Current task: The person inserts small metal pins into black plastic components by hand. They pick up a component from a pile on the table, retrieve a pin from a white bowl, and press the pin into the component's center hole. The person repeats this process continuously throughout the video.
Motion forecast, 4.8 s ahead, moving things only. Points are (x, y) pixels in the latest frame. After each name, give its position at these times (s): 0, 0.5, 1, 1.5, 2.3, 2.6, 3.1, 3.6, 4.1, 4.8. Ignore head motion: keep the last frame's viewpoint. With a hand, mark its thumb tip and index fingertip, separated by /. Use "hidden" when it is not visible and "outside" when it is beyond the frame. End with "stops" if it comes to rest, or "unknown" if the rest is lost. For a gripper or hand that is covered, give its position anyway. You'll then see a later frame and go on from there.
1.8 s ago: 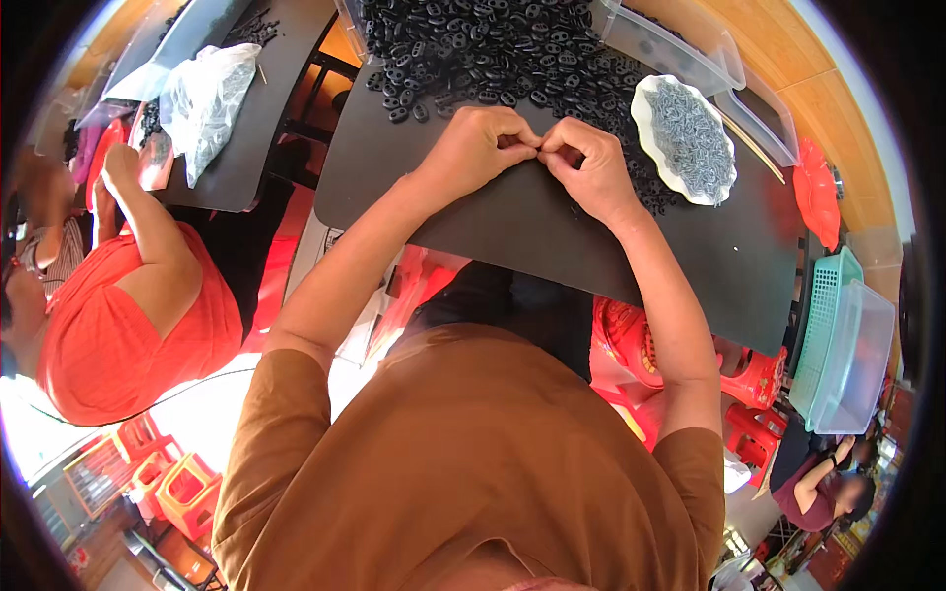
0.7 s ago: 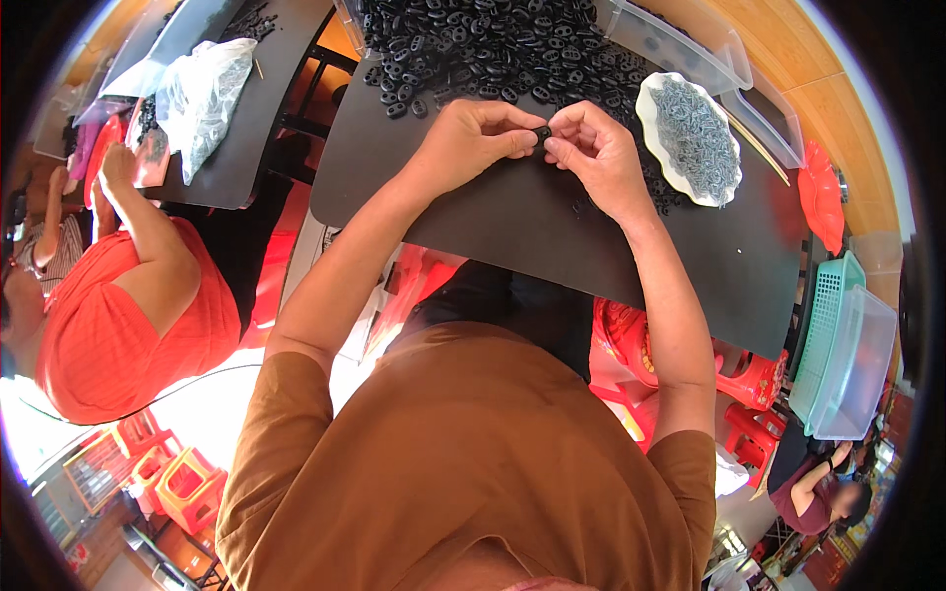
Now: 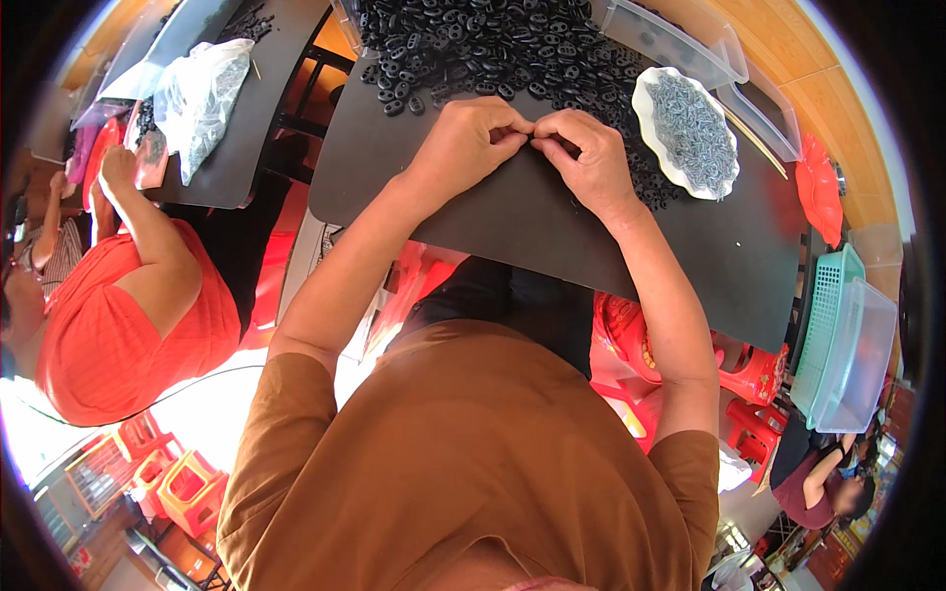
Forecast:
black oval plastic component: (531, 137) hidden hidden hidden (518, 105) (529, 110) (534, 113) (535, 119) stops
left hand: (518, 135)/(527, 128) (514, 137)/(521, 127) (513, 134)/(520, 127) (511, 137)/(511, 130) (507, 111)/(508, 104) (514, 110)/(517, 106) (520, 114)/(529, 105) (521, 117)/(532, 107) (525, 126)/(527, 120) (524, 128)/(523, 125)
right hand: (541, 140)/(543, 133) (535, 139)/(535, 134) (533, 135)/(531, 130) (531, 137)/(531, 131) (546, 117)/(541, 104) (533, 124)/(538, 114) (540, 121)/(543, 120) (544, 126)/(543, 112) (537, 137)/(535, 120) (536, 138)/(533, 123)

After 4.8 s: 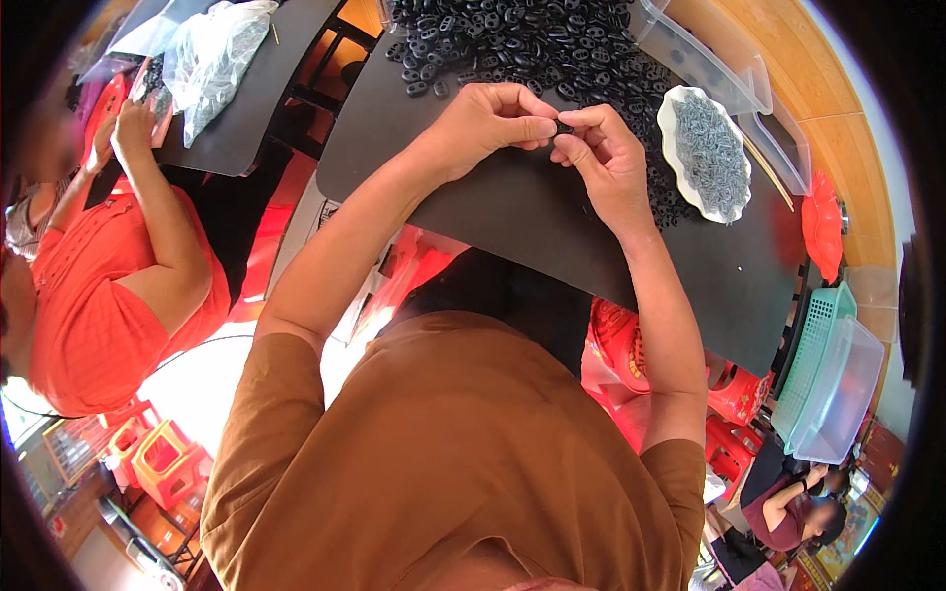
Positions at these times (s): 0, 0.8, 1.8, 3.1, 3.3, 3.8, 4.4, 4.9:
small black plastic insert: hidden hidden hidden (597, 116) (615, 119) (646, 112) (741, 122) (724, 114)
left hand: (550, 128)/(549, 124) (552, 124)/(553, 121) (560, 177)/(568, 165) (466, 104)/(468, 90) (485, 108)/(487, 96) (499, 76)/(499, 64) (660, 139)/(662, 132) (680, 143)/(680, 139)
right hand: (560, 139)/(560, 124) (560, 141)/(562, 123) (627, 168)/(628, 154) (605, 115)/(601, 113) (629, 116)/(624, 114) (650, 116)/(645, 107) (745, 127)/(751, 120) (732, 124)/(737, 115)

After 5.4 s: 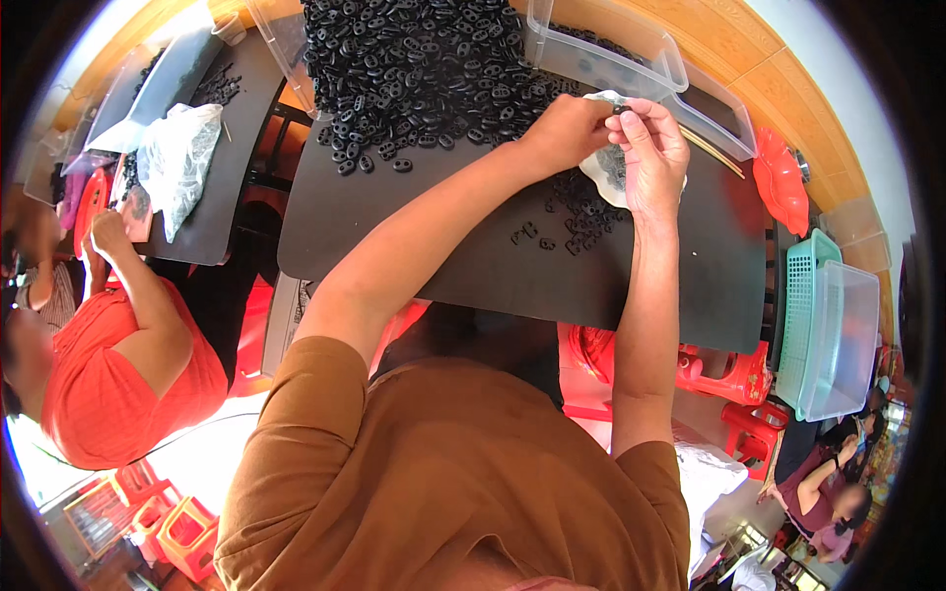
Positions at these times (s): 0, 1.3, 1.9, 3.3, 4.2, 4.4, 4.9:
small black plastic insert: (619, 109) (522, 142) (520, 148) (532, 145) (520, 149) stops
left hand: (612, 135)/(608, 127) (509, 139)/(508, 136) (511, 137)/(514, 143) (515, 147)/(517, 141) (506, 138)/(508, 130) (508, 140)/(510, 131) (512, 144)/(513, 139)
right hand: (627, 117)/(627, 104) (523, 148)/(521, 146) (524, 150)/(529, 148) (539, 146)/(535, 135) (526, 147)/(534, 139) stops

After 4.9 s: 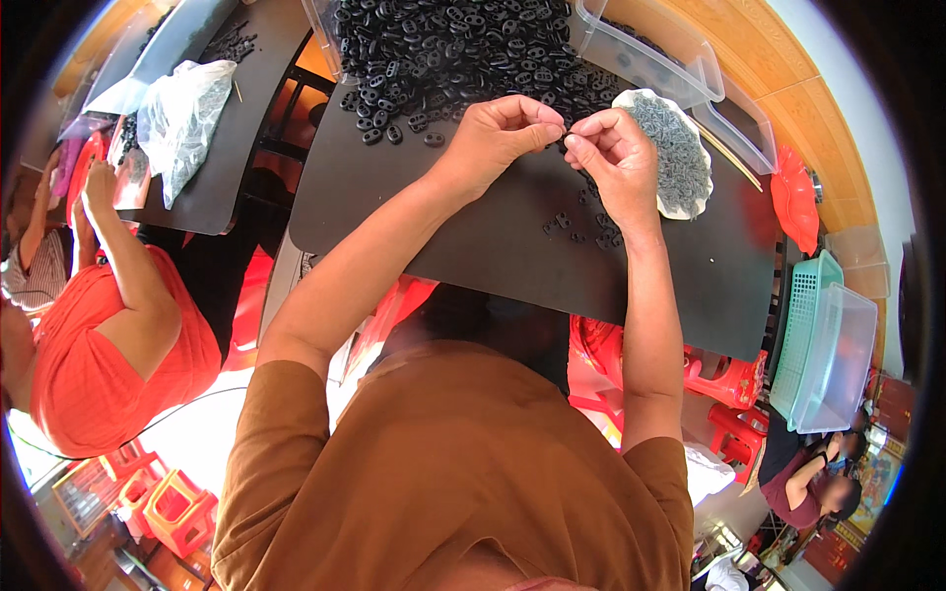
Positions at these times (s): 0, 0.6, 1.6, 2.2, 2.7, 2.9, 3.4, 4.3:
small black plastic insert: (563, 140) (565, 138) (563, 137) (534, 158) (515, 166) stops
black oval plastic component: (433, 139) (433, 139) (433, 139) (433, 139) (442, 146) (458, 147) (490, 133) (505, 142)
left hand: (555, 131)/(556, 127) (554, 132)/(557, 128) (555, 135)/(556, 135) (524, 163)/(527, 155) (439, 150)/(444, 134) (452, 152)/(460, 137) (481, 136)/(493, 126) (496, 140)/(505, 130)
right hand: (569, 138)/(581, 134) (570, 135)/(584, 136) (565, 139)/(567, 134) (530, 168)/(536, 161) (519, 175)/(518, 159) (521, 173)/(520, 157) (519, 165)/(521, 152) (515, 165)/(527, 150)

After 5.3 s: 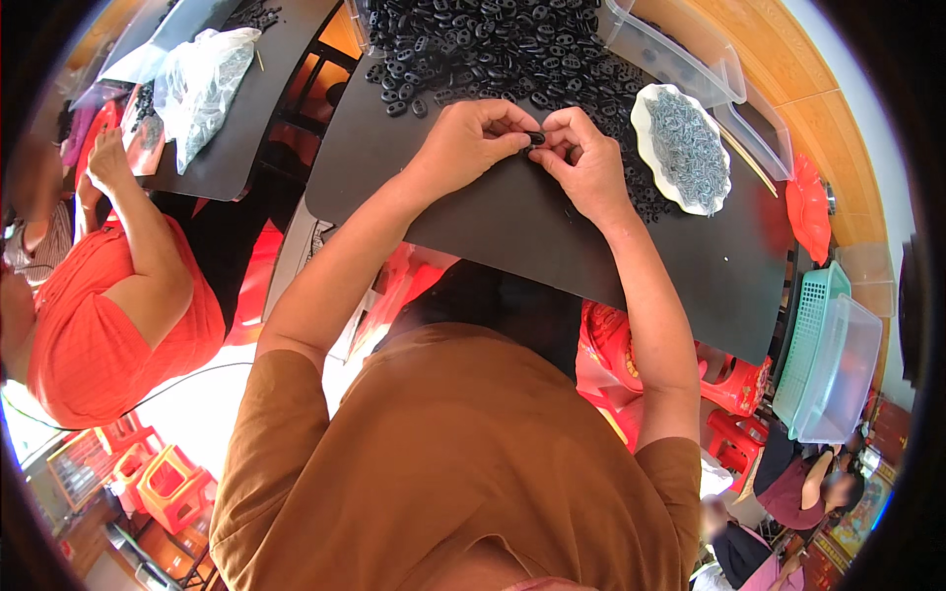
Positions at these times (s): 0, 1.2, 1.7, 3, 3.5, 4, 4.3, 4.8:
right hand: (535, 154)/(548, 130) (537, 160)/(549, 146) (541, 158)/(548, 153) (547, 158)/(545, 154) (544, 158)/(544, 153) (543, 151)/(547, 145) (548, 146)/(548, 138) (657, 42)/(653, 39)

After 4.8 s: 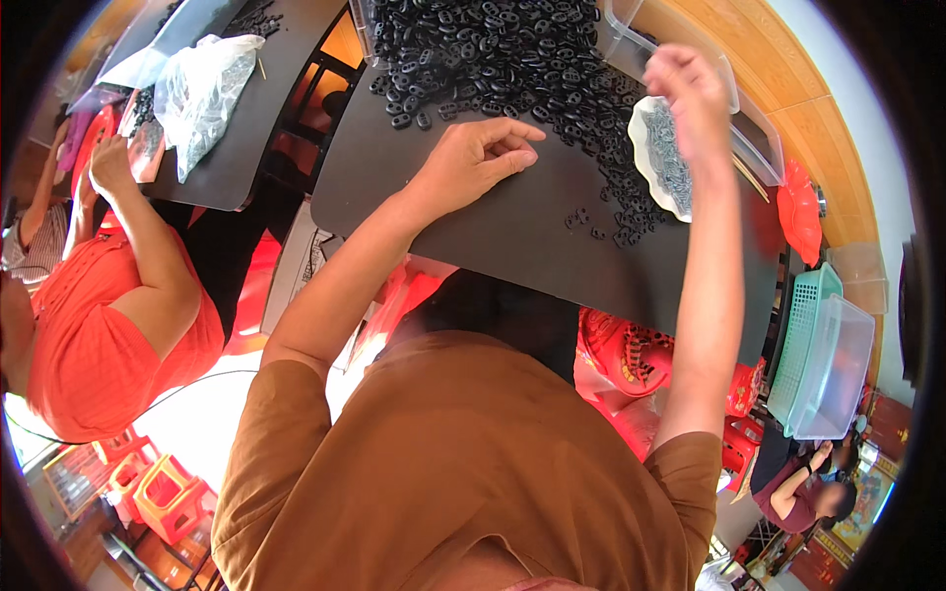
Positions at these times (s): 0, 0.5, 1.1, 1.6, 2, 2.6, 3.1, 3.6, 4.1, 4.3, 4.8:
small black plastic insert: hidden hidden (597, 198) (706, 176) (714, 173) (717, 172) (692, 165) (658, 148) (661, 146) stops
small metal pin: hidden hidden hidden hidden hidden hidden hidden (645, 121) (647, 137) (648, 141) (657, 134)
left hand: (529, 156)/(536, 140) (533, 173)/(537, 164) (611, 141)/(619, 133) (655, 164)/(652, 164) (655, 165)/(656, 165) (670, 152)/(670, 149) (673, 152)/(673, 148) (656, 148)/(656, 138) (647, 151)/(659, 146) (644, 146)/(653, 143) (650, 137)/(653, 130)
right hand: (657, 58)/(652, 55) (600, 214)/(597, 193) (603, 206)/(610, 198) (710, 184)/(717, 174) (718, 184)/(724, 176) (719, 181)/(726, 175) (695, 168)/(698, 162) (659, 151)/(657, 146) (657, 150)/(658, 148) (654, 151)/(657, 151) (666, 145)/(667, 142)

